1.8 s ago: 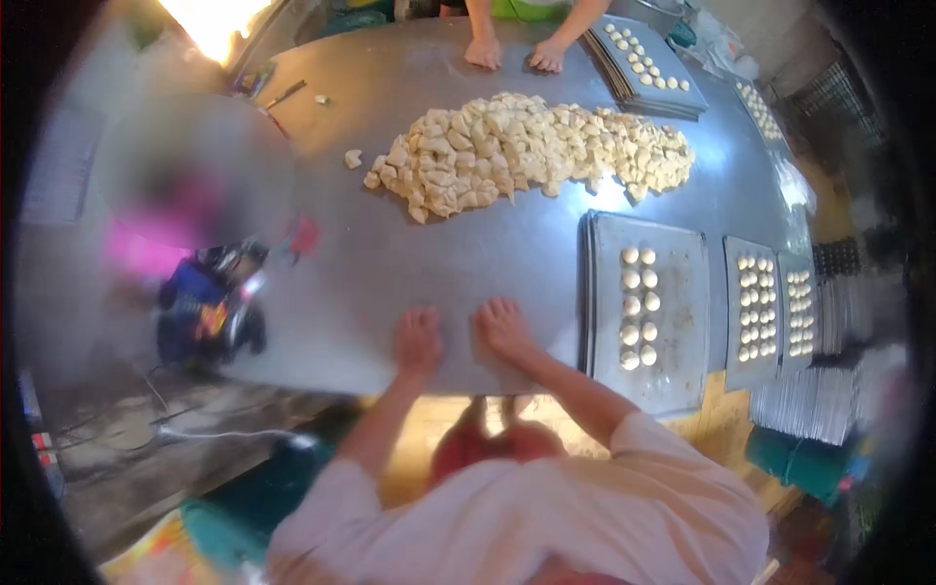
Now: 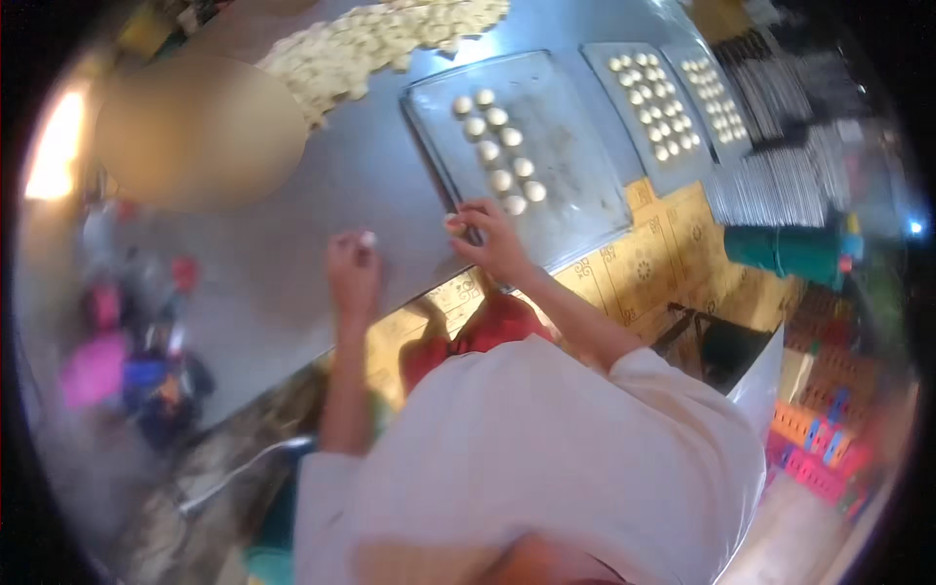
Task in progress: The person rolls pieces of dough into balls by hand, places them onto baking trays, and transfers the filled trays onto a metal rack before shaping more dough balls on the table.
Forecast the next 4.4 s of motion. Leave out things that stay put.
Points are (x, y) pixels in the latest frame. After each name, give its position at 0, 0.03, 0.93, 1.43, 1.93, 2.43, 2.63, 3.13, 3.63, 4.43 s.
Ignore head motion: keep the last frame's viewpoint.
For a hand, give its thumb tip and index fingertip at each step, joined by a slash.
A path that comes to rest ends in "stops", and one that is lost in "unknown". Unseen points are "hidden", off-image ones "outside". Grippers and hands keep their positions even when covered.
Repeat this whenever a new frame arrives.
dough ball: (367, 240) (399, 236) (542, 236) stops
dough ball: (453, 224) (477, 225) (559, 225) stops
dough ball: hidden hidden hidden (410, 291) (310, 238) (279, 304) (314, 275) (295, 255) (279, 299) (426, 136)
dough ball: hidden hidden hidden (319, 39) (341, 216) (430, 200) (409, 193) (378, 192) (400, 182) (492, 130)
left hand: (379, 243)/(374, 233) (409, 244)/(403, 232) (289, 60)/(274, 65) (414, 272)/(415, 279) (306, 226)/(306, 216) (281, 274)/(283, 274) (309, 265)/(303, 263) (310, 247)/(307, 240) (289, 283)/(292, 279) (430, 149)/(420, 137)
right hand: (458, 237)/(455, 221) (479, 237)/(477, 221) (536, 240)/(539, 223) (316, 50)/(325, 32) (339, 181)/(333, 198) (406, 199)/(420, 201) (398, 188)/(406, 183) (377, 200)/(377, 197) (389, 205)/(384, 199) (478, 138)/(472, 121)

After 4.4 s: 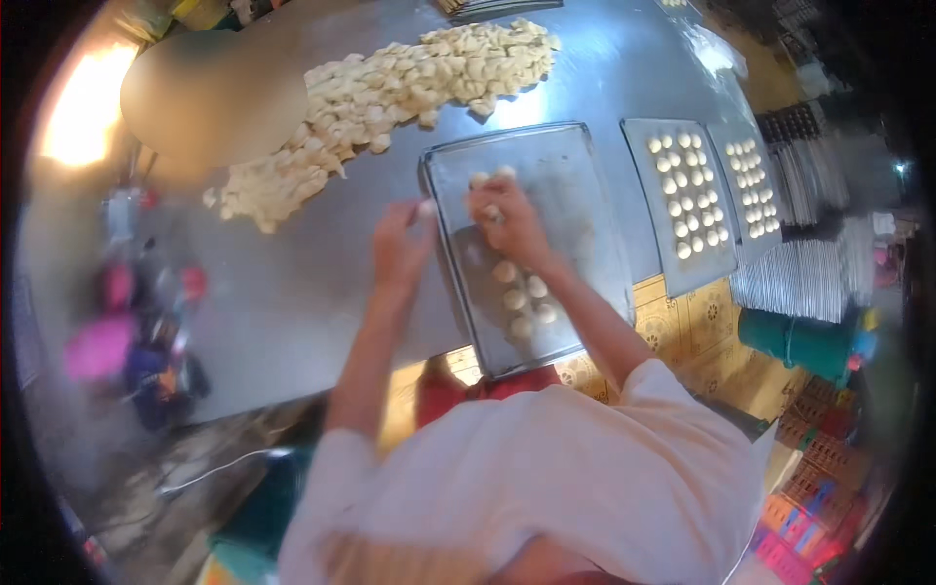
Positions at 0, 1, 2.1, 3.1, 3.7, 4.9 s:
dough ball: (426, 211) (545, 171) stops
dough ball: (491, 212) (568, 165) stops
dough ball: hidden (331, 259) (273, 294) (297, 315) (550, 194) (550, 194)
dough ball: hidden (377, 145) (387, 216) (396, 254) (573, 189) (573, 189)
left hand: (428, 225)/(419, 211) (338, 250)/(331, 246) (289, 294)/(287, 284) (315, 308)/(303, 294) (498, 163)/(490, 153) (306, 322)/(301, 316)
right hand: (477, 219)/(473, 200) (376, 155)/(379, 140) (380, 239)/(382, 236) (399, 262)/(404, 256) (590, 205)/(598, 190) (424, 243)/(434, 240)

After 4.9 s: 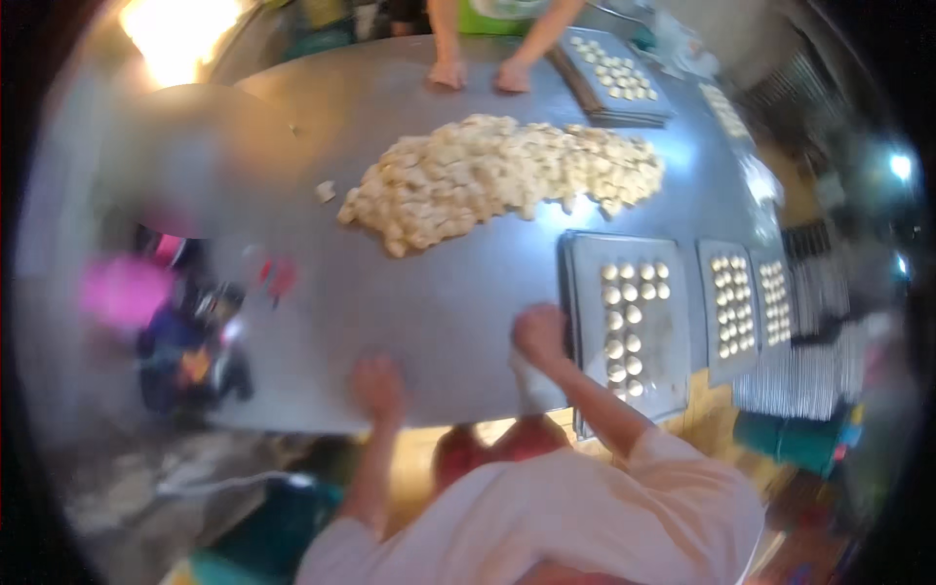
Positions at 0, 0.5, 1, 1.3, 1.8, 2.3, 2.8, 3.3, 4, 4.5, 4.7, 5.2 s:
dough ball: (377, 380) (385, 328) (364, 349) (388, 343) (386, 331) (643, 302) (646, 309) stops
dough ball: (537, 329) (461, 318) (481, 314) (447, 336) (472, 314) (656, 298) (661, 307) stops
dough ball: hidden hidden hidden hidden hidden hidden (564, 143) (487, 318) (354, 395) (374, 358) (339, 356) (358, 399)
dough ball: hidden hidden hidden hidden hidden hidden hidden (580, 151) (520, 343) (477, 319) (504, 303) (519, 339)
left hand: (383, 358)/(377, 352) (406, 333)/(404, 318) (389, 342)/(384, 333) (400, 341)/(394, 335) (400, 333)/(387, 321) (643, 314)/(648, 304) (582, 153)/(572, 142) (473, 304)/(468, 301) (354, 365)/(349, 358) (373, 349)/(375, 342) (354, 350)/(350, 343) (373, 376)/(371, 367)
right hand: (526, 309)/(534, 308) (460, 332)/(459, 322) (475, 339)/(472, 329) (451, 353)/(445, 339) (459, 336)/(463, 323) (654, 311)/(658, 302) (658, 315)/(662, 305) (572, 159)/(578, 146) (501, 327)/(505, 320) (474, 315)/(473, 310) (488, 313)/(485, 305) (494, 334)/(495, 327)

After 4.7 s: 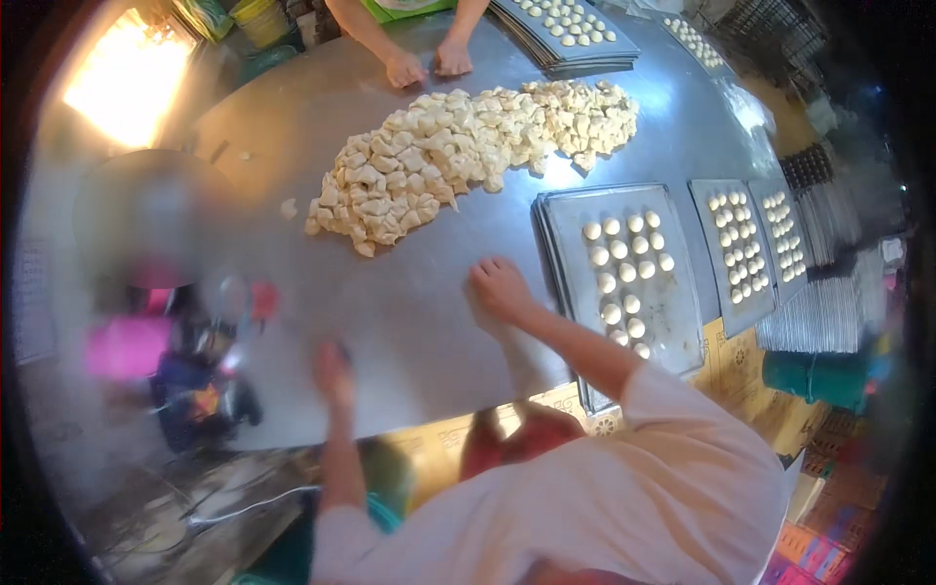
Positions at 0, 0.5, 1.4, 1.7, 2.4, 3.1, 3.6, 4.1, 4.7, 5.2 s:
dough ball: (336, 363) (361, 402) (655, 296) stops
dough ball: (494, 282) (515, 318) (668, 290) stops
dough ball: hidden hidden hidden hidden (374, 402) (348, 370) (411, 392) (444, 331) (661, 318) (660, 321)
dough ball: hidden hidden hidden hidden (503, 159) (517, 278) (501, 349) (534, 326) (678, 314) hidden
left hand: (350, 354)/(346, 348) (374, 377)/(370, 368) (656, 303)/(656, 288) (524, 130)/(511, 116) (386, 387)/(383, 386) (364, 344)/(357, 335) (406, 369)/(401, 361) (459, 336)/(453, 325) (660, 323)/(659, 301) (545, 166)/(531, 165)
right hand: (478, 296)/(475, 288) (488, 317)/(488, 309) (667, 297)/(669, 280) (686, 297)/(689, 289) (496, 170)/(507, 172) (495, 287)/(496, 282) (487, 332)/(485, 322) (535, 337)/(535, 319) (675, 317)/(678, 302) (665, 271)/(668, 267)

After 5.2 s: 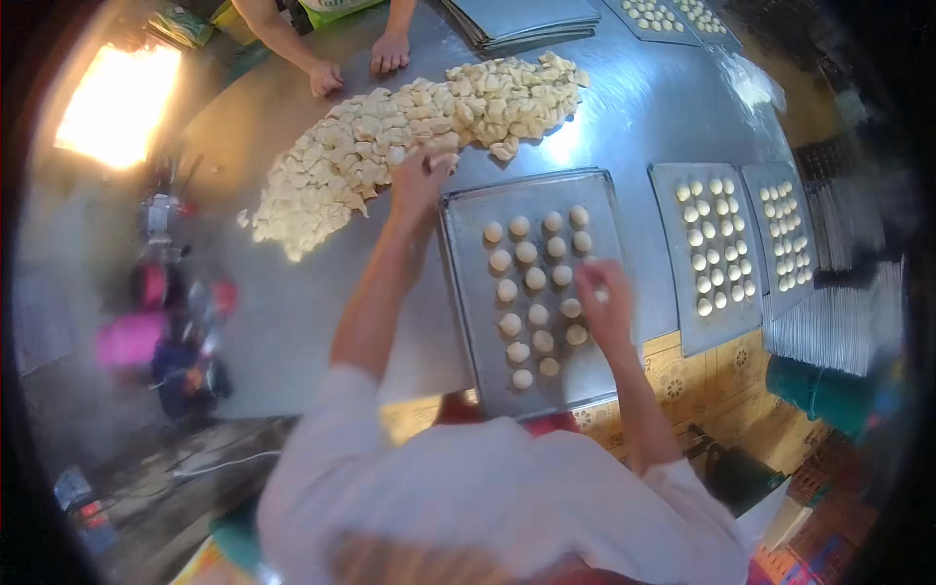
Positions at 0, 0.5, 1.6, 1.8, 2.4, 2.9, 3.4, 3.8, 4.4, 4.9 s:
dough ball: (442, 158) (313, 392) (315, 375) (322, 332) (319, 348) (427, 308) (584, 369) (576, 369) stops
dough ball: hidden (436, 207) (446, 304) (392, 298) (408, 316) (540, 364) (605, 358) stops
left hand: (447, 161)/(437, 161) (311, 377)/(311, 376) (318, 355)/(319, 354) (331, 329)/(331, 324) (322, 336)/(312, 330) (427, 326)/(422, 313) (582, 372)/(581, 362) (514, 397)/(509, 389) (716, 491)/(722, 470) (755, 573)/(764, 564)
right hand: (579, 277)/(584, 271) (423, 212)/(431, 206) (430, 299)/(428, 295) (387, 298)/(387, 295) (386, 317)/(395, 313) (537, 380)/(542, 361) (607, 369)/(614, 353) (537, 546)/(527, 534) outside outside

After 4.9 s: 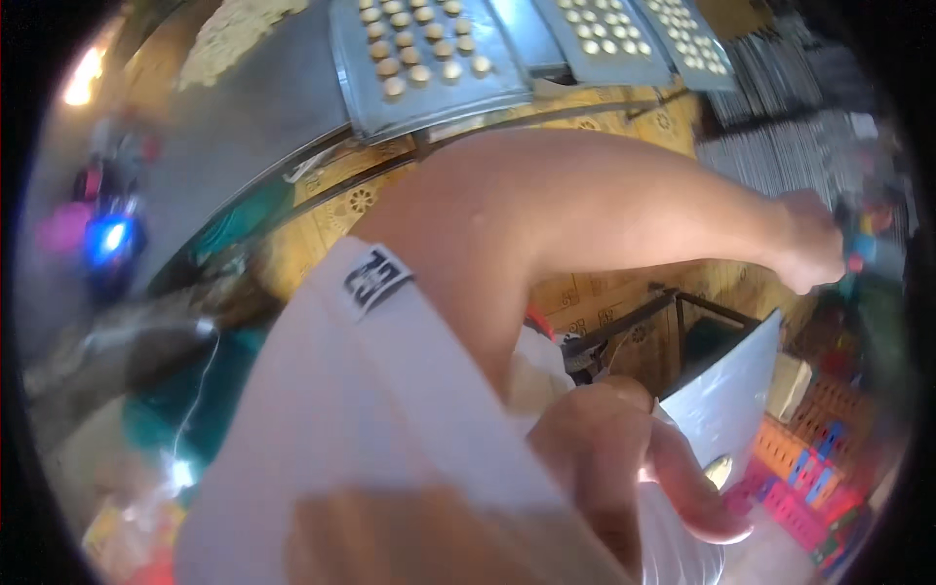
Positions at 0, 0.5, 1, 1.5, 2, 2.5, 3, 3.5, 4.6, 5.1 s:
metal baking tray: (424, 47) (424, 47) (424, 47) (424, 47) (417, 42) (419, 49) (445, 26) (656, 74) (829, 155) (798, 83)
metal baking tray: (687, 34) (687, 34) (687, 34) (687, 34) (687, 34) (687, 34) (687, 34) hidden (671, 34) (715, 25)
left hand: (803, 273)/(806, 266) (795, 329)/(799, 319) (788, 278)/(788, 272) (478, 90)/(475, 77) (356, 134)/(351, 136) (341, 143)/(344, 147) (391, 119)/(400, 122) (555, 119)/(563, 126) (640, 79)/(641, 74) (671, 45)/(659, 40)
right hand: (541, 410)/(509, 402) (634, 434)/(618, 420) (641, 422)/(627, 406) (555, 166)/(543, 156) (532, 98)/(534, 103) (529, 104)/(530, 108) (485, 103)/(487, 95) (696, 190)/(698, 184) (828, 223)/(825, 207) (817, 141)/(809, 128)

